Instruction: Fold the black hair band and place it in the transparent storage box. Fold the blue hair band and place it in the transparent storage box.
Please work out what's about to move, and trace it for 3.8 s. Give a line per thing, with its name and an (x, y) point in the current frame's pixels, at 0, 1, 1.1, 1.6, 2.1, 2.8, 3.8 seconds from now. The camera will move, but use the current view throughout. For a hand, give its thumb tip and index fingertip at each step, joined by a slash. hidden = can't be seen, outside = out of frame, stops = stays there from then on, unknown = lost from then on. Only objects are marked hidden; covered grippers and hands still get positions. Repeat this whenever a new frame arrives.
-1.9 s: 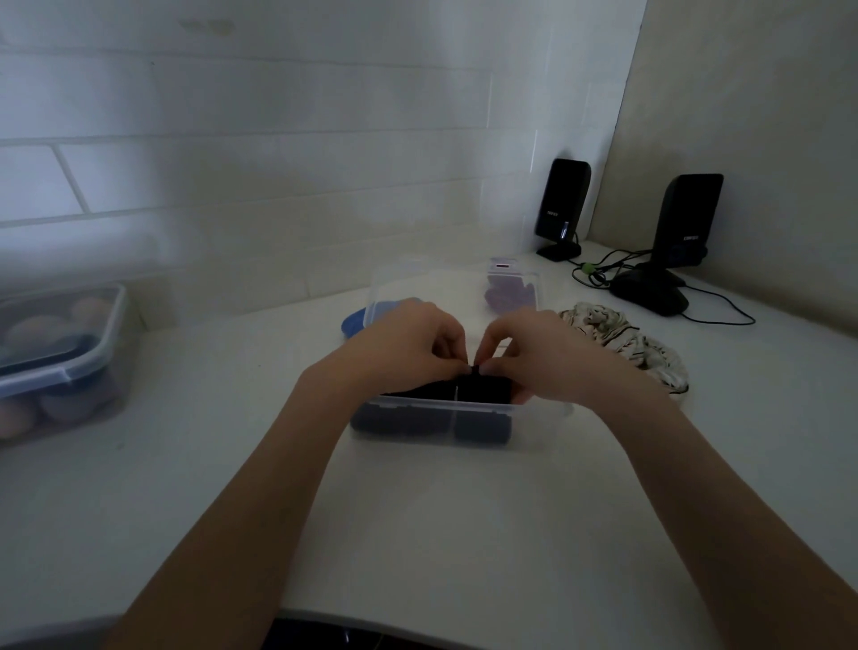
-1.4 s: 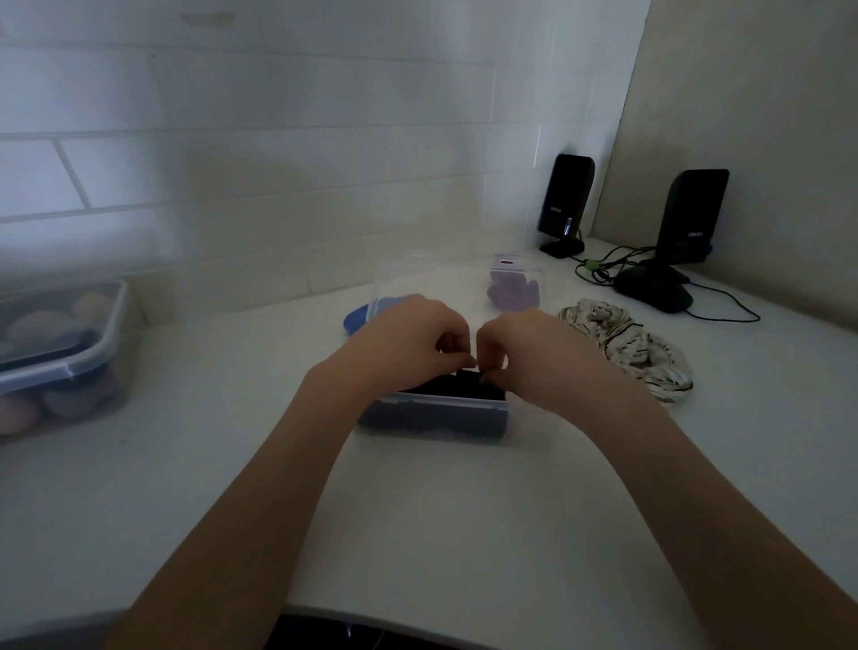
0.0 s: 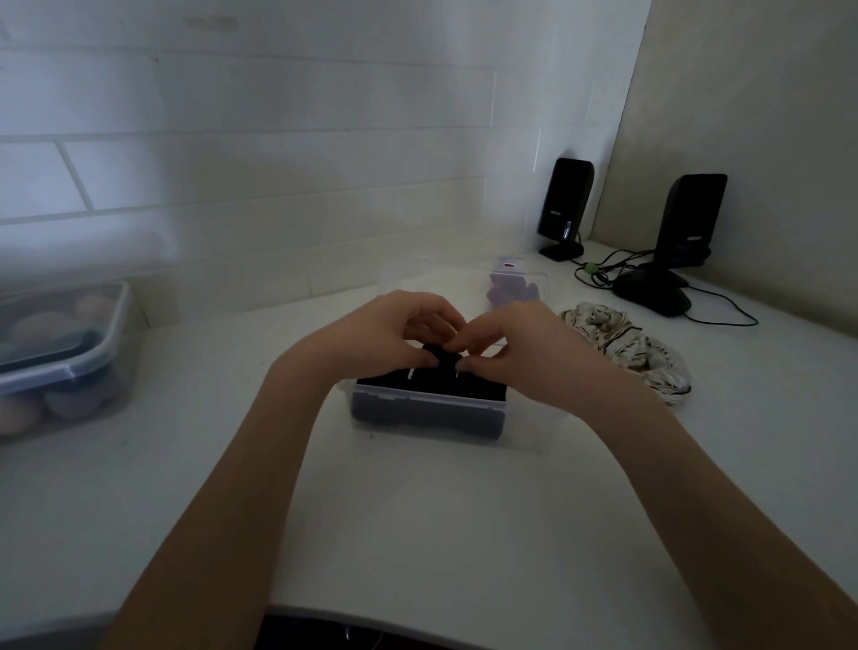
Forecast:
blue hair band: (371, 316) (371, 316) (371, 316) (371, 316) (371, 316) (392, 317) (439, 316)
left hand: (432, 362)/(462, 336) (435, 364)/(448, 360) (429, 367)/(445, 364) (410, 307)/(424, 317) (356, 281)/(367, 290) (365, 332)/(375, 330) (430, 276)/(456, 236)
right hand: (457, 365)/(441, 349) (434, 418)/(433, 379) (434, 419)/(433, 378) (444, 345)/(444, 349) (548, 253)/(535, 285) (573, 299)/(564, 287) (427, 322)/(441, 312)

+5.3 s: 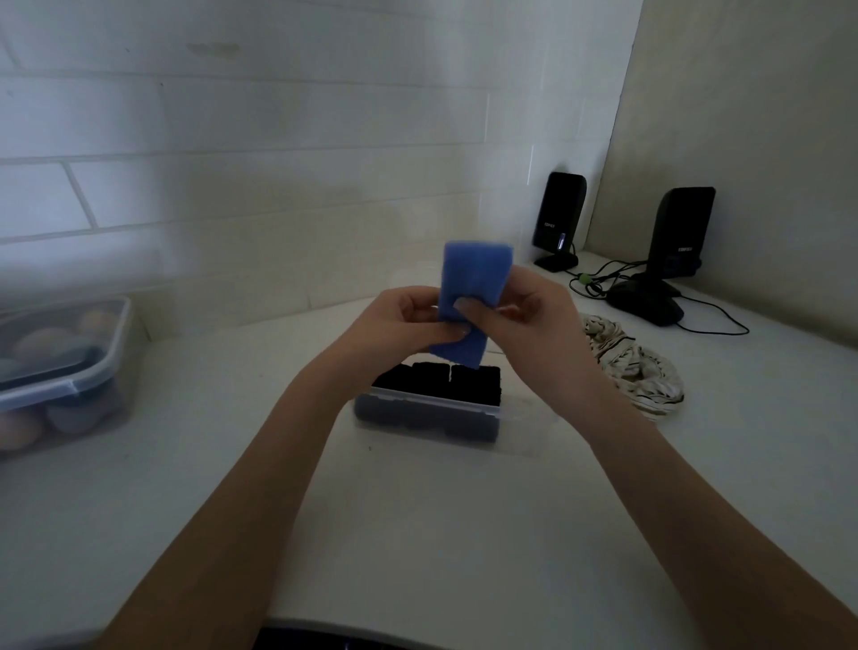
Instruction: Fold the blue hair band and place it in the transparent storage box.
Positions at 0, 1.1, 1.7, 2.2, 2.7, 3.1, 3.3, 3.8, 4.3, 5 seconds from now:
blue hair band: (471, 300) (459, 326) (463, 311) (472, 320) (483, 350) (522, 357) (504, 365) (504, 373) (519, 399) (517, 421)
left hand: (468, 328)/(475, 305) (450, 301)/(479, 313) (468, 320)/(468, 297) (472, 324)/(461, 318) (478, 359)/(476, 337) (478, 388)/(490, 376) (479, 388)/(488, 383) (479, 389)/(488, 388) (476, 390)/(487, 388) (477, 385)/(474, 389)
right hand: (458, 300)/(454, 274) (464, 314)/(436, 287) (495, 303)/(450, 266) (467, 301)/(463, 295) (471, 334)/(470, 322) (512, 356)/(508, 339) (499, 382)/(498, 366) (508, 391)/(511, 376) (496, 401)/(488, 374) (480, 432)/(490, 388)

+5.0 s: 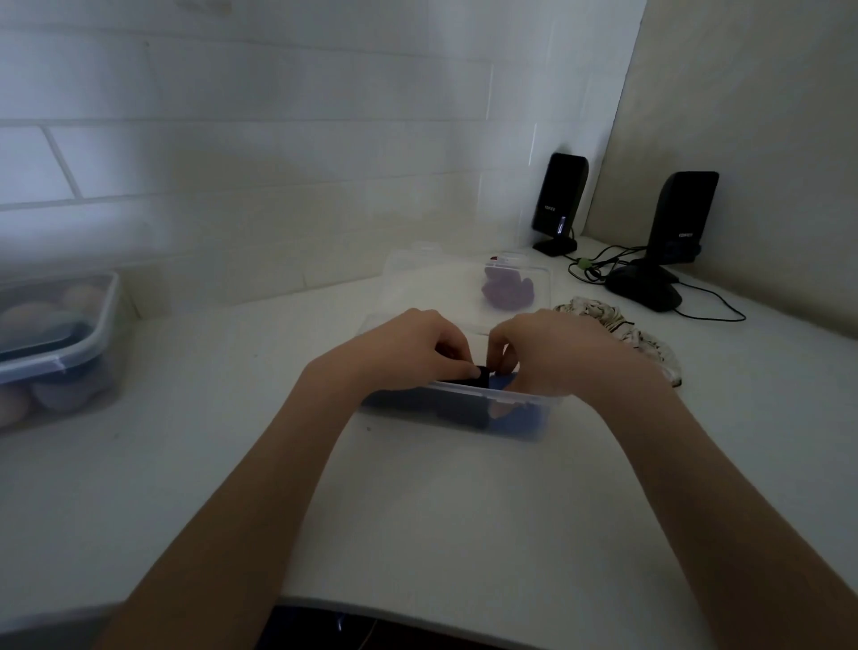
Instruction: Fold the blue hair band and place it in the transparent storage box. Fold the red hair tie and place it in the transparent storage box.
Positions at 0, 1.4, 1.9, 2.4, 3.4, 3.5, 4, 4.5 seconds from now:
blue hair band: (516, 403) (519, 410) (528, 371) stops
red hair tie: (508, 288) (508, 288) (508, 288) (508, 288) (488, 281) (518, 265) (499, 186) (438, 256)
transparent storage box with hinged lid: (456, 393) (456, 393) (450, 374) (450, 365) (450, 369) (456, 371) (479, 385) (474, 389)
left hand: (477, 367)/(474, 371) (393, 290)/(367, 273) (385, 293)/(382, 321) (365, 292)/(372, 311) (357, 296)/(358, 315) (359, 294)/(362, 315) (392, 288)/(377, 327) (373, 238)/(369, 269)
right hand: (480, 414)/(490, 370) (473, 392)/(468, 368) (570, 294)/(564, 294) (538, 328)/(528, 326) (522, 284)/(521, 287) (557, 256)/(553, 255) (518, 152)/(510, 150) (447, 200)/(437, 198)

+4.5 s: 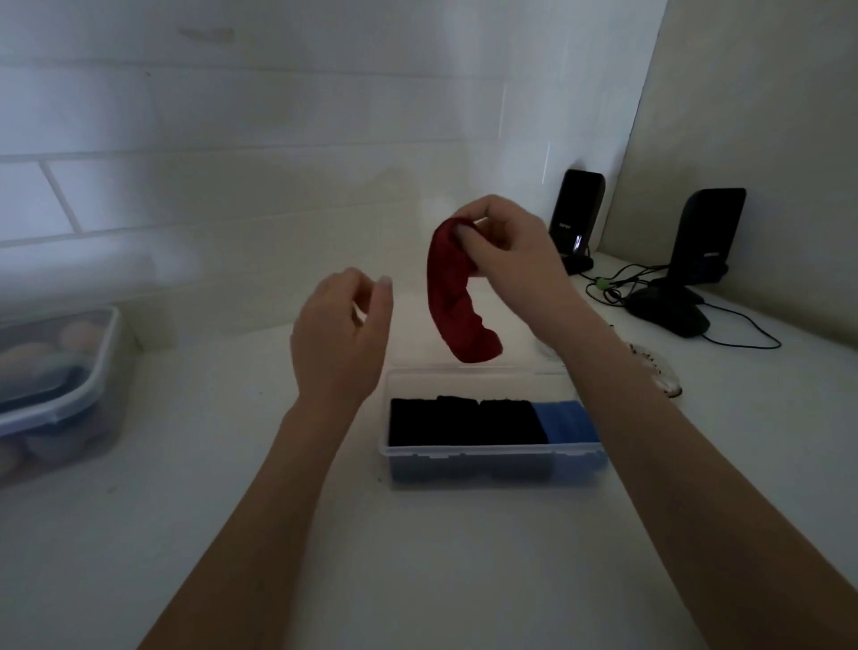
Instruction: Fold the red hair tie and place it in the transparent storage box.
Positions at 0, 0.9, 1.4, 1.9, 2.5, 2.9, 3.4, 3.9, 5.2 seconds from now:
red hair tie: (453, 292) (402, 294) (399, 292) (408, 298) (389, 319) (404, 300) (422, 329) (445, 435) (440, 447)
left hand: (383, 275)/(379, 305) (371, 272)/(382, 271) (377, 288)/(373, 244) (391, 303)/(392, 264) (390, 314)/(412, 287) (397, 305)/(402, 263) (416, 320)/(408, 289) (434, 403)/(435, 394) (417, 430)/(429, 402)
right hand: (462, 231)/(451, 229) (411, 248)/(416, 257) (399, 296)/(393, 260) (403, 277)/(398, 242) (382, 295)/(389, 302) (407, 271)/(417, 274) (419, 296)/(410, 290) (423, 381)/(447, 372) (445, 471)/(418, 411)

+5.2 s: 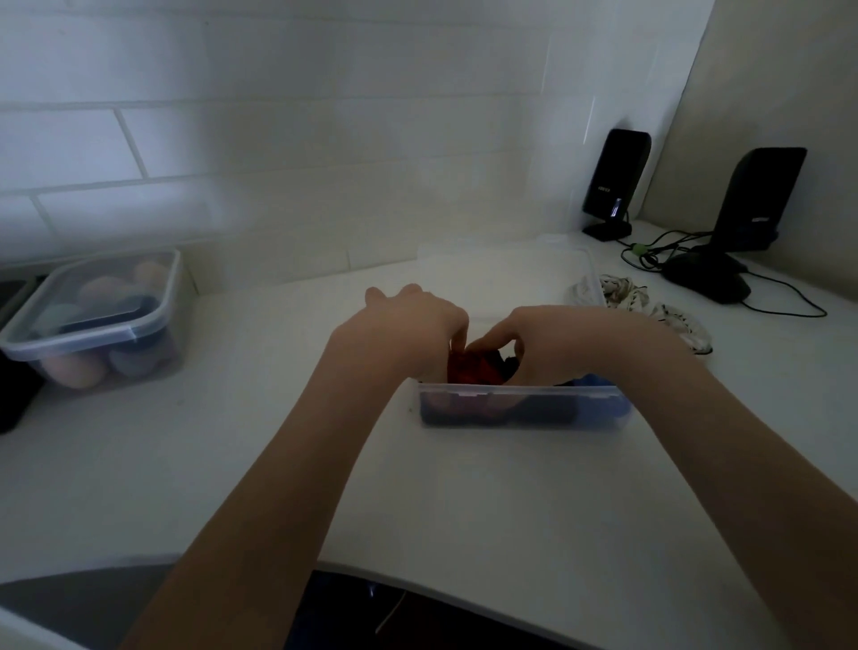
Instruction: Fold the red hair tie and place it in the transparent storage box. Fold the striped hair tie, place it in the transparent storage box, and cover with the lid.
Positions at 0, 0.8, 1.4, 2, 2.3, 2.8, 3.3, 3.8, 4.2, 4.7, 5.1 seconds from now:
red hair tie: (471, 371) (474, 370) (486, 355) stops
striped hair tie: (648, 311) (648, 311) (609, 299) (565, 256) (547, 303) (493, 254) (513, 274) (501, 301) (518, 294) (543, 270) (537, 274)
left hand: (447, 371)/(459, 347) (429, 375)/(456, 324) (386, 293)/(398, 276) (549, 259)/(542, 182) (534, 269)/(542, 267) (386, 156)/(433, 144) (494, 291)/(511, 221) (489, 318)/(542, 287) (493, 313)/(518, 301) (491, 263)/(507, 241) (482, 264)/(493, 249)
right hand: (472, 405)/(449, 354) (493, 371)/(471, 325) (607, 330)/(604, 316) (580, 218)/(564, 182) (605, 195)/(591, 170) (535, 252)/(508, 211) (530, 264)/(513, 194) (520, 260)/(498, 246) (516, 269)/(478, 283) (570, 262)/(565, 249) (550, 293)/(535, 284)

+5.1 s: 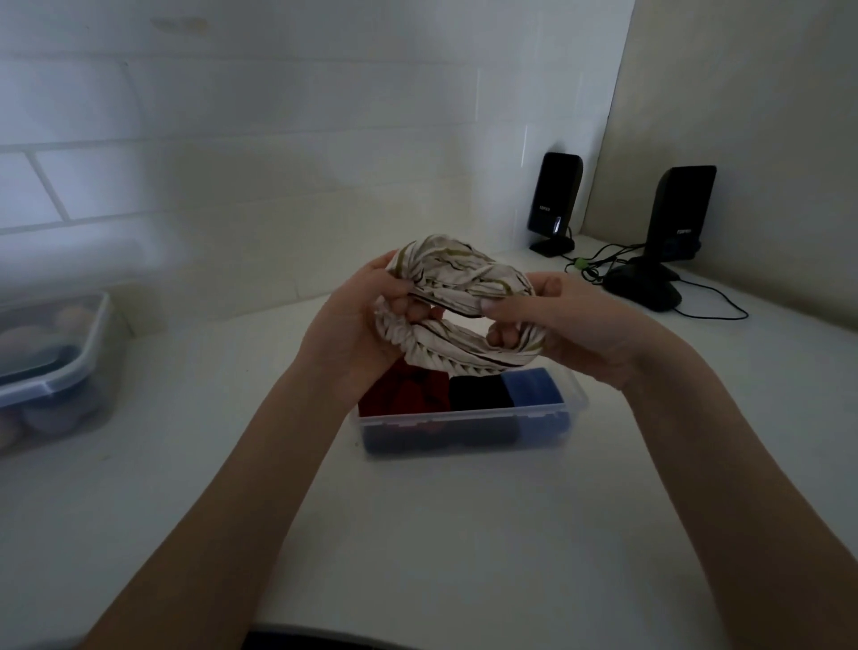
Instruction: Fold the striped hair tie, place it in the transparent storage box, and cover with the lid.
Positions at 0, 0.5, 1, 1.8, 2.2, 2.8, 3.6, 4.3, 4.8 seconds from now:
striped hair tie: (460, 303) (491, 322) (493, 365) (492, 376) (484, 381) (476, 388) (474, 387) (480, 390) (482, 386)
left hand: (412, 294)/(422, 278) (463, 318)/(439, 272) (449, 350)/(485, 346) (488, 385)/(469, 368) (465, 394)/(475, 354) (465, 394)/(474, 355) (434, 388)/(456, 360) (455, 429)/(460, 367) (450, 409)/(457, 360)
right hand: (480, 319)/(467, 310) (499, 318)/(500, 276) (511, 362)/(515, 351) (489, 357)/(492, 353) (495, 397)/(466, 357) (499, 407)/(469, 383) (493, 392)/(459, 364) (512, 411)/(484, 368) (517, 399)/(481, 367)

